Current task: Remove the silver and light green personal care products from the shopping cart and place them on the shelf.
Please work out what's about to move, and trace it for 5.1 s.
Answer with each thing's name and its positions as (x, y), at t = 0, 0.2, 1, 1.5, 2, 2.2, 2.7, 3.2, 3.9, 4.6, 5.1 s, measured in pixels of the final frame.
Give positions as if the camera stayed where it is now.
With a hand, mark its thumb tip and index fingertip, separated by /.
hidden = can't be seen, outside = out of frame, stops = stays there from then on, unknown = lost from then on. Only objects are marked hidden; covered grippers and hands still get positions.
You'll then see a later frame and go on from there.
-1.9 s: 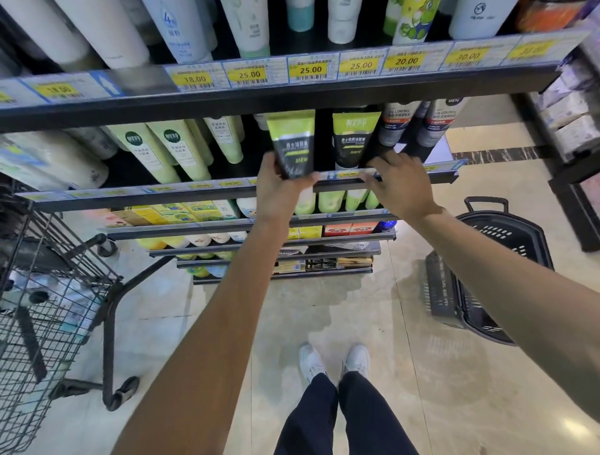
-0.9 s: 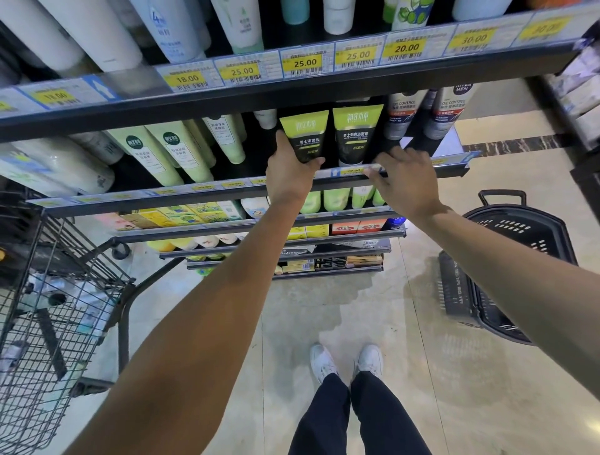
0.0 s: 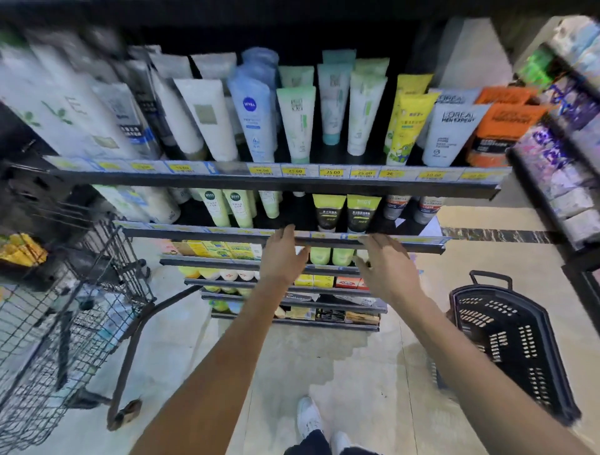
silver Nivea Men tube: (30, 353) (30, 353) (30, 353) (30, 353) (30, 353) (30, 353) (30, 353) (30, 353) (24, 354) outside outside
sage green tube with black cap: hidden hidden (69, 304) (69, 304) (69, 304) (69, 304) (69, 304) (69, 304) (65, 304) (10, 292) outside
left hand: (308, 246)/(290, 225) (281, 278)/(264, 260) outside outside outside outside outside outside (29, 340)/(19, 363) outside outside
right hand: (357, 256)/(365, 241) (318, 280)/(320, 260) outside/(117, 416) outside/(17, 432) outside/(3, 352) outside outside (26, 307)/(38, 301) (70, 312)/(69, 300) (1, 301)/(7, 300) outside

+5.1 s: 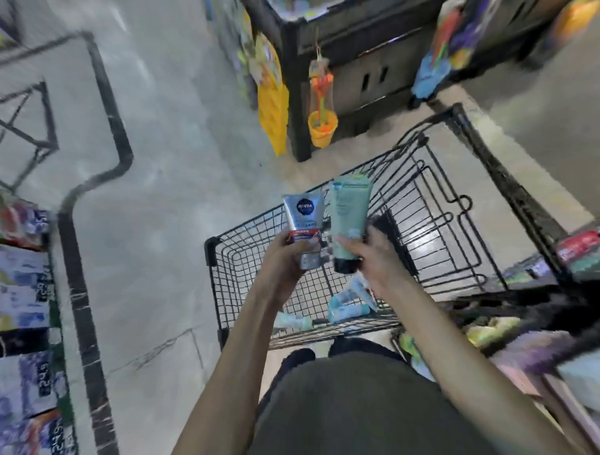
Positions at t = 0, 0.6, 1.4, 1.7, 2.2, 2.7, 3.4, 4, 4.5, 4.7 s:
silver Nivea Men tube: (306, 227) (410, 341) outside outside outside outside outside outside outside hidden
sage green tube with black cap: (349, 222) (485, 372) outside outside outside outside outside outside stops
left hand: (319, 248)/(314, 229) (406, 377)/(410, 330) outside outside outside outside outside outside outside outside
right hand: (338, 239)/(340, 224) (435, 390)/(467, 357) outside outside outside outside outside outside outside outside

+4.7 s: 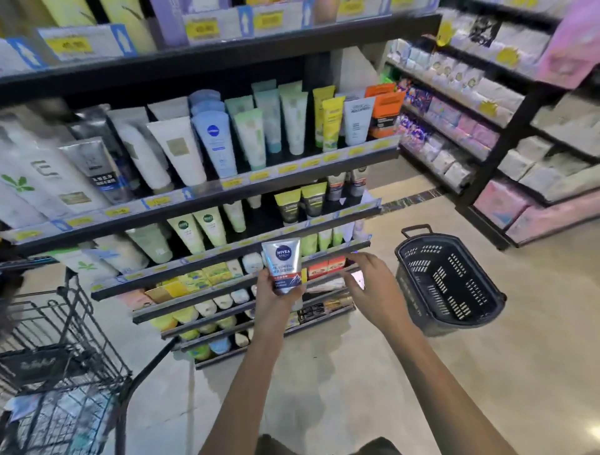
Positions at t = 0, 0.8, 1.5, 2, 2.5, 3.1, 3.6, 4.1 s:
silver Nivea Men tube: (283, 265) (355, 216) (365, 181) (363, 178) (366, 180) stops
left hand: (306, 287)/(286, 266) (372, 234)/(353, 222) (377, 198)/(360, 188) (372, 186)/(356, 176) (372, 192)/(356, 184) (373, 194)/(357, 188) (367, 219)/(349, 219) (296, 310)/(277, 313)
right hand: (346, 273)/(348, 259) (391, 225)/(390, 217) (381, 202)/(378, 194) (376, 201)/(374, 202) (375, 202)/(374, 200) (376, 202)/(375, 200) (389, 210)/(382, 200) (316, 271)/(300, 256)

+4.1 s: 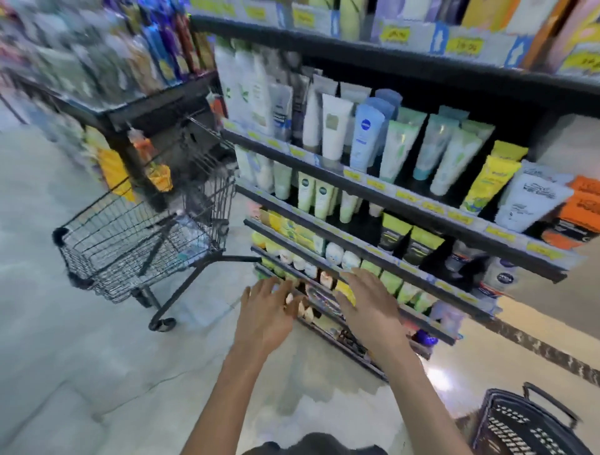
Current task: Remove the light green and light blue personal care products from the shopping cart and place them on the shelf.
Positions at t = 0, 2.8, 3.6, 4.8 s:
light green tube with round dark logo: hidden (147, 279) (130, 245) (87, 144)
light blue tube with teal cap: hidden (185, 255) (164, 231) (119, 141)
left hand: (296, 296)/(289, 287) (149, 272)/(150, 280) (133, 242)/(133, 246) (94, 152)/(91, 143)
right hand: (339, 288)/(343, 269) (189, 250)/(189, 251) (165, 233)/(166, 230) (109, 149)/(119, 141)

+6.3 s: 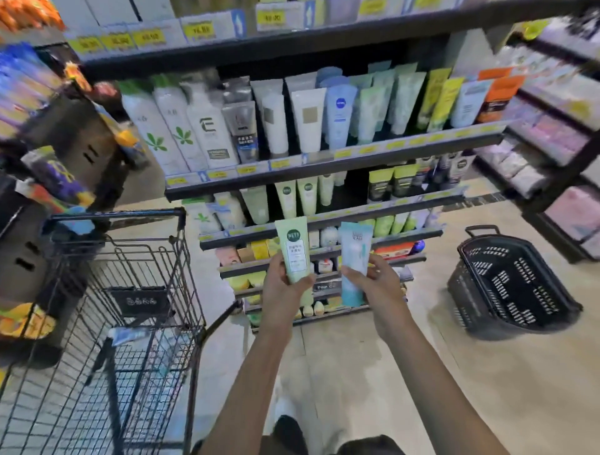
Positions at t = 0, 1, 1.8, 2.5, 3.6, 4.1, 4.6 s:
light green tube with round dark logo: (295, 257) (351, 201) (334, 184) (334, 186) (360, 174) stops
light blue tube with teal cap: (354, 264) (408, 191) (392, 187) (395, 189) (418, 117) (408, 91) (399, 106)
left hand: (315, 277)/(295, 249) (362, 219)/(346, 208) (340, 196)/(320, 189) (337, 203)/(325, 198) (350, 151)/(341, 141) (347, 156)/(341, 152) (346, 156)/(341, 153)
right hand: (340, 268)/(351, 255) (391, 207)/(395, 200) (380, 202)/(384, 194) (384, 205)/(387, 195) (396, 137)/(408, 122) (390, 108)/(402, 94) (383, 126)/(398, 117)

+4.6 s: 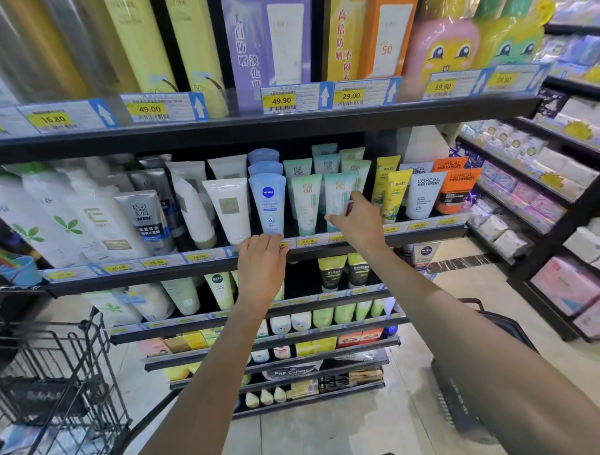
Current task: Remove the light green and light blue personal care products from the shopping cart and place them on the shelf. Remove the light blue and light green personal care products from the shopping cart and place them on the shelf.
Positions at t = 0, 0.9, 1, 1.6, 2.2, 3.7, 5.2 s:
light blue tube with teal cap: (337, 200) (332, 195) (331, 195) (328, 191) (329, 189) (331, 191) hidden
left hand: (282, 249)/(276, 245) (281, 248)/(276, 245) (281, 248)/(276, 244) (281, 247)/(276, 243) (282, 247)/(277, 244) (261, 307)/(252, 292) outside
right hand: (326, 216)/(344, 205) (320, 208)/(335, 201) (320, 207)/(334, 200) (317, 204)/(329, 204) (318, 204)/(328, 206) (323, 289)/(321, 270) outside

